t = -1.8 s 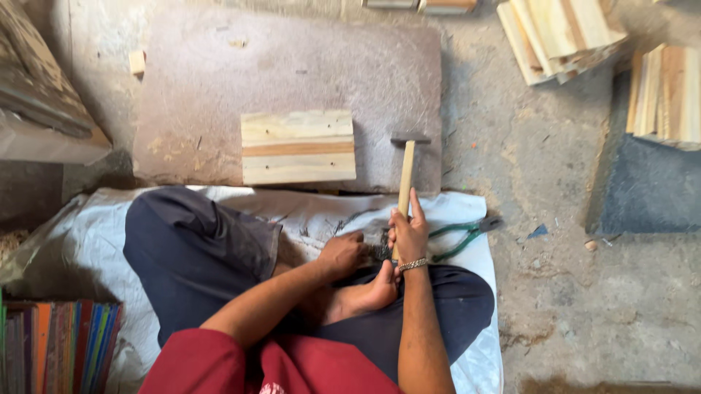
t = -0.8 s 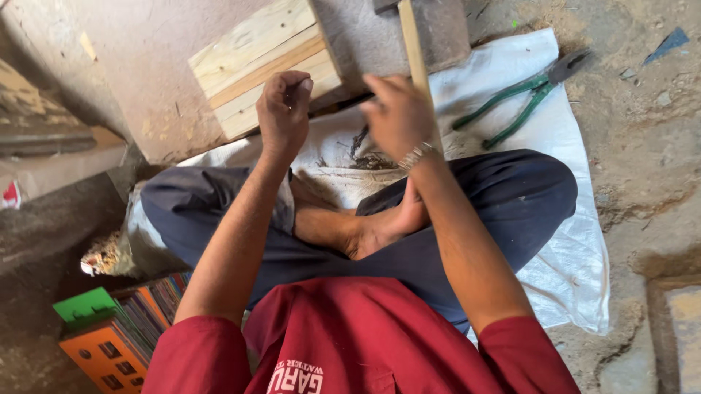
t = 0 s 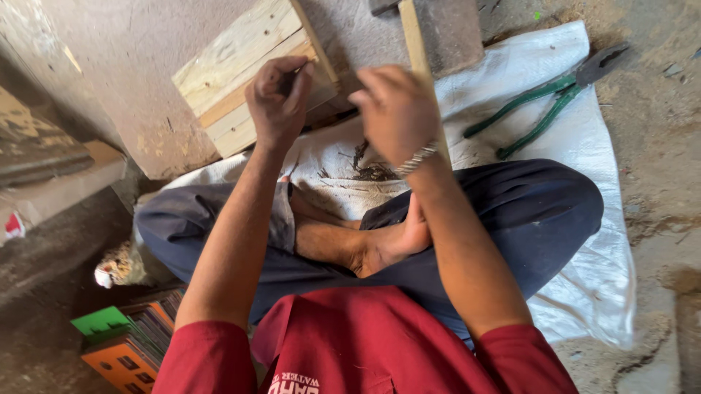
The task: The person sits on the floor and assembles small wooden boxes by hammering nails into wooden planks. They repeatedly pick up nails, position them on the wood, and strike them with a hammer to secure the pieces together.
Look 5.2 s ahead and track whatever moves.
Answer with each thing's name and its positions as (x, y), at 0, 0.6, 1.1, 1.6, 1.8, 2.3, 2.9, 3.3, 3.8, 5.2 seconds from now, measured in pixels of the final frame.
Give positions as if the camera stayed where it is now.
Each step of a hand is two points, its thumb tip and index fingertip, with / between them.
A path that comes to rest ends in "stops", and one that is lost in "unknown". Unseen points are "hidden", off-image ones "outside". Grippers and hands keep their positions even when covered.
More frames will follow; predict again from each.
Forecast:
wooden-handled hammer: (417, 57) (401, 65) (332, 103) (333, 93) (332, 68) (346, 71) (347, 109) (401, 114) (437, 101) (287, 84)
wooden box with striped plank base: (252, 79) (252, 79) (252, 79) (252, 79) (252, 79) (252, 79) (252, 79) (243, 90) (219, 82) (236, 77)
small dark nail: (296, 71) (305, 71) (313, 61) (310, 58) (305, 56) hidden hidden hidden hidden hidden
left hand: (306, 66)/(302, 63) (312, 63)/(306, 60) (321, 63)/(280, 18) (322, 61)/(266, 12) (310, 60)/(255, 13) (303, 60)/(258, 16) (301, 62)/(262, 28) (303, 79)/(287, 52) (273, 107)/(245, 55) (239, 56)/(222, 35)
right hand: (359, 93)/(364, 70) (408, 93)/(404, 72) (366, 157)/(357, 111) (370, 152)/(359, 108) (370, 164)/(362, 135) (373, 160)/(373, 130) (373, 156)/(360, 121) (402, 149)/(417, 105) (435, 136)/(452, 90) (324, 140)/(302, 81)

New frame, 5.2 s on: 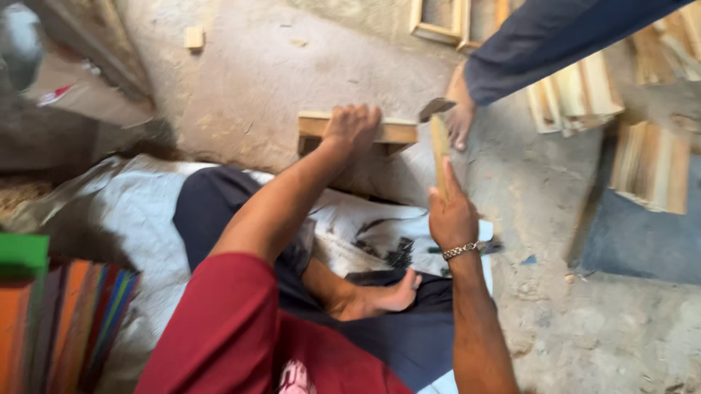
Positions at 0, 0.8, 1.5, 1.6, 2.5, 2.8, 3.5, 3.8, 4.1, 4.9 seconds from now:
wooden-handled hammer: (441, 149) (423, 145) (419, 213) (419, 215) (423, 209) (425, 208) (415, 197) (421, 193) (418, 194) (455, 180)
wooden box with striped plank base: (357, 131) (356, 128) (363, 148) (359, 161) (356, 144) (362, 120) (371, 131) (377, 126) (372, 127) (381, 127)
left hand: (369, 125)/(371, 111) (367, 123)/(368, 111) (371, 147)/(374, 136) (367, 179)/(374, 164) (352, 173)/(352, 107) (366, 164)/(324, 127) (341, 148)/(310, 113) (343, 146)/(310, 111) (339, 149)/(306, 115) (393, 130)/(387, 111)
right hand: (431, 184)/(448, 152) (418, 185)/(432, 153) (412, 224)/(412, 217) (411, 223)/(410, 222) (415, 221)/(412, 219) (414, 220)/(412, 218) (398, 207)/(400, 206) (400, 203)/(403, 204) (398, 207)/(399, 208) (428, 201)/(442, 191)

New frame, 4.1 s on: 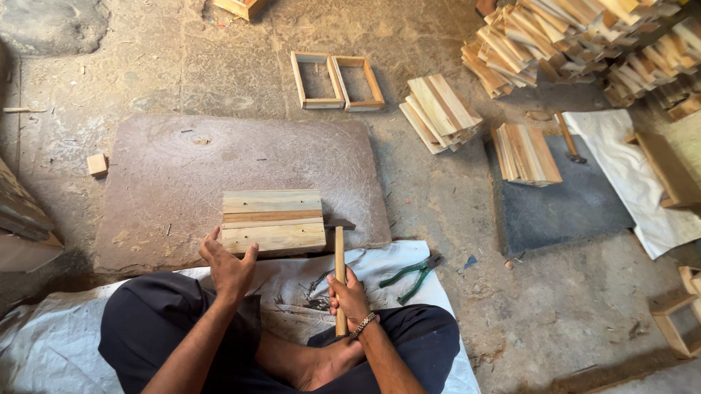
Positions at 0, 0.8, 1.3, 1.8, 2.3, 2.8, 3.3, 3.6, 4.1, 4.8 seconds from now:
wooden-handled hammer: (340, 260) (366, 235) (340, 247) (369, 247) (372, 240) stops
left hand: (256, 248)/(215, 231) (300, 214)/(290, 200) (304, 211)/(296, 194) (322, 304)/(318, 303) (331, 307)/(329, 305) (340, 312)/(338, 307) (346, 304)/(346, 296) (343, 294)/(340, 293) (314, 262)/(317, 264) (324, 269)/(327, 270)
right hand: (328, 279)/(331, 279) (351, 263)/(362, 248) (331, 270)/(342, 251) (351, 259)/(364, 251) (358, 253)/(360, 252) (357, 252)/(356, 255) (356, 248)/(355, 252) (356, 248)/(356, 252) (326, 262)/(331, 249) (326, 260)/(328, 262)

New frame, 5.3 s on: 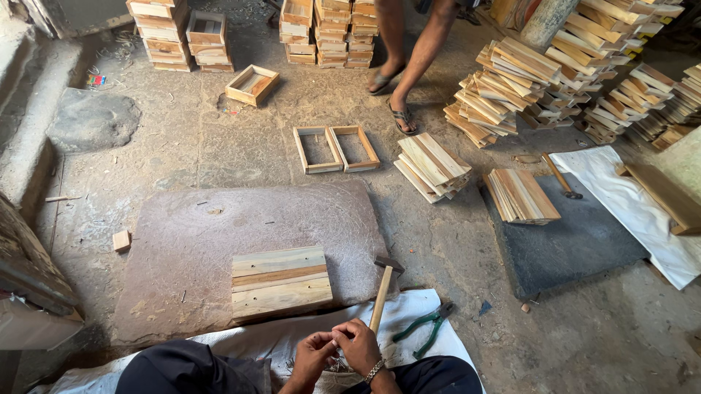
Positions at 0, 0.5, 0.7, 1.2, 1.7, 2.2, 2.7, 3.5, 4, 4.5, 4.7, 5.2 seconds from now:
wooden-handled hammer: (381, 298) (381, 298) (381, 298) (381, 298) (381, 298) (381, 298) (381, 298) (387, 307) (330, 272) (329, 259) (323, 269) (325, 259)
small dark nail: (333, 338) (333, 340) (334, 345) (315, 305) (298, 265) (304, 262) (310, 264) (304, 265) (308, 267) (307, 268) (308, 268) hidden
left hand: (336, 340)/(338, 339) (337, 346)/(339, 339) (336, 348)/(339, 342) (339, 368)/(338, 366) (297, 267)/(299, 265) (302, 264)/(303, 259) (300, 267)/(303, 260) (303, 265)/(305, 261) (307, 271)/(299, 252) (309, 273)/(293, 248) (309, 273)/(291, 246) (294, 275)/(283, 249)
right hand: (336, 332)/(337, 331) (335, 333)/(338, 331) (336, 335)/(338, 333) (347, 353)/(348, 350) (343, 338)/(344, 335) (331, 275)/(330, 269) (316, 267)/(316, 265) (380, 326)/(382, 322) (337, 313)/(344, 283) (333, 303)/(335, 274) (336, 308)/(336, 278) (339, 298)/(340, 269)

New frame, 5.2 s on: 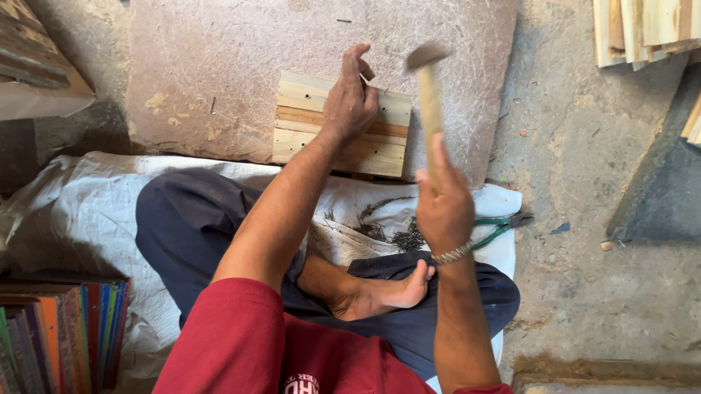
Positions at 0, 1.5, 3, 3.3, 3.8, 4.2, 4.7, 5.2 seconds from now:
wooden-handled hammer: (430, 112) (411, 111) (445, 149) (442, 156) (417, 163) (410, 158) (440, 185) (452, 188)
left hand: (363, 89)/(363, 45) (362, 64)/(359, 31) (379, 208)/(377, 204) (380, 208)/(382, 203) (380, 206)/(382, 200) (382, 202)/(379, 196) (354, 183)/(355, 179) (350, 182)/(355, 178)
right hand: (420, 173)/(444, 138) (404, 167)/(422, 138) (422, 164)/(427, 164) (418, 166)/(429, 165) (383, 184)/(402, 182) (373, 184)/(398, 174) (389, 203)/(416, 189) (375, 207)/(371, 201)

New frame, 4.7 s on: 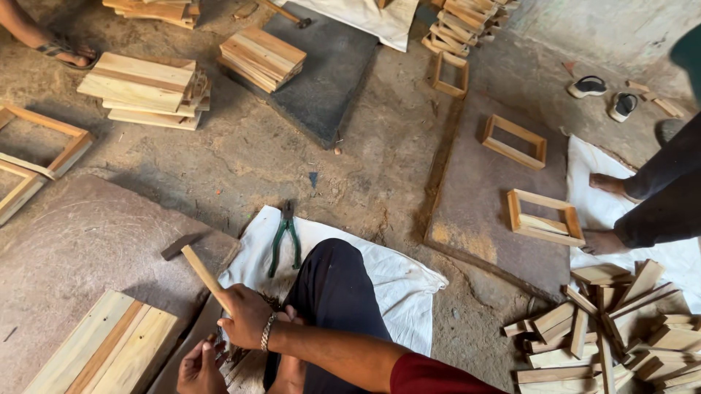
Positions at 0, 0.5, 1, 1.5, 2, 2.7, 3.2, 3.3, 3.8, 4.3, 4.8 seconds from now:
wooden-handled hammer: (209, 280) (210, 274) (210, 274) (210, 274) (210, 274) (210, 274) (210, 274) (227, 270) (230, 265) (87, 363) (49, 356)
small dark nail: (212, 343) (210, 345) (217, 335) (149, 376) (63, 362) (88, 349) (85, 360) (85, 357) (85, 353) stops
left hand: (207, 343)/(207, 340) (204, 347)/(205, 340) (219, 340)/(219, 332) (143, 377)/(142, 367) (71, 366)/(66, 359) (82, 363)/(73, 357) (82, 360)/(79, 355) (83, 359)/(79, 353) (87, 353)/(80, 348) (97, 351)/(43, 363) (95, 352)/(28, 373)
right hand: (221, 323)/(221, 294) (218, 340)/(216, 339) (214, 333)/(217, 330) (221, 329)/(217, 307) (240, 315)/(237, 300) (107, 340)/(105, 336) (213, 291)/(203, 268) (239, 287)/(236, 257) (249, 276)/(247, 272) (169, 355)/(138, 333) (148, 352)/(113, 335)

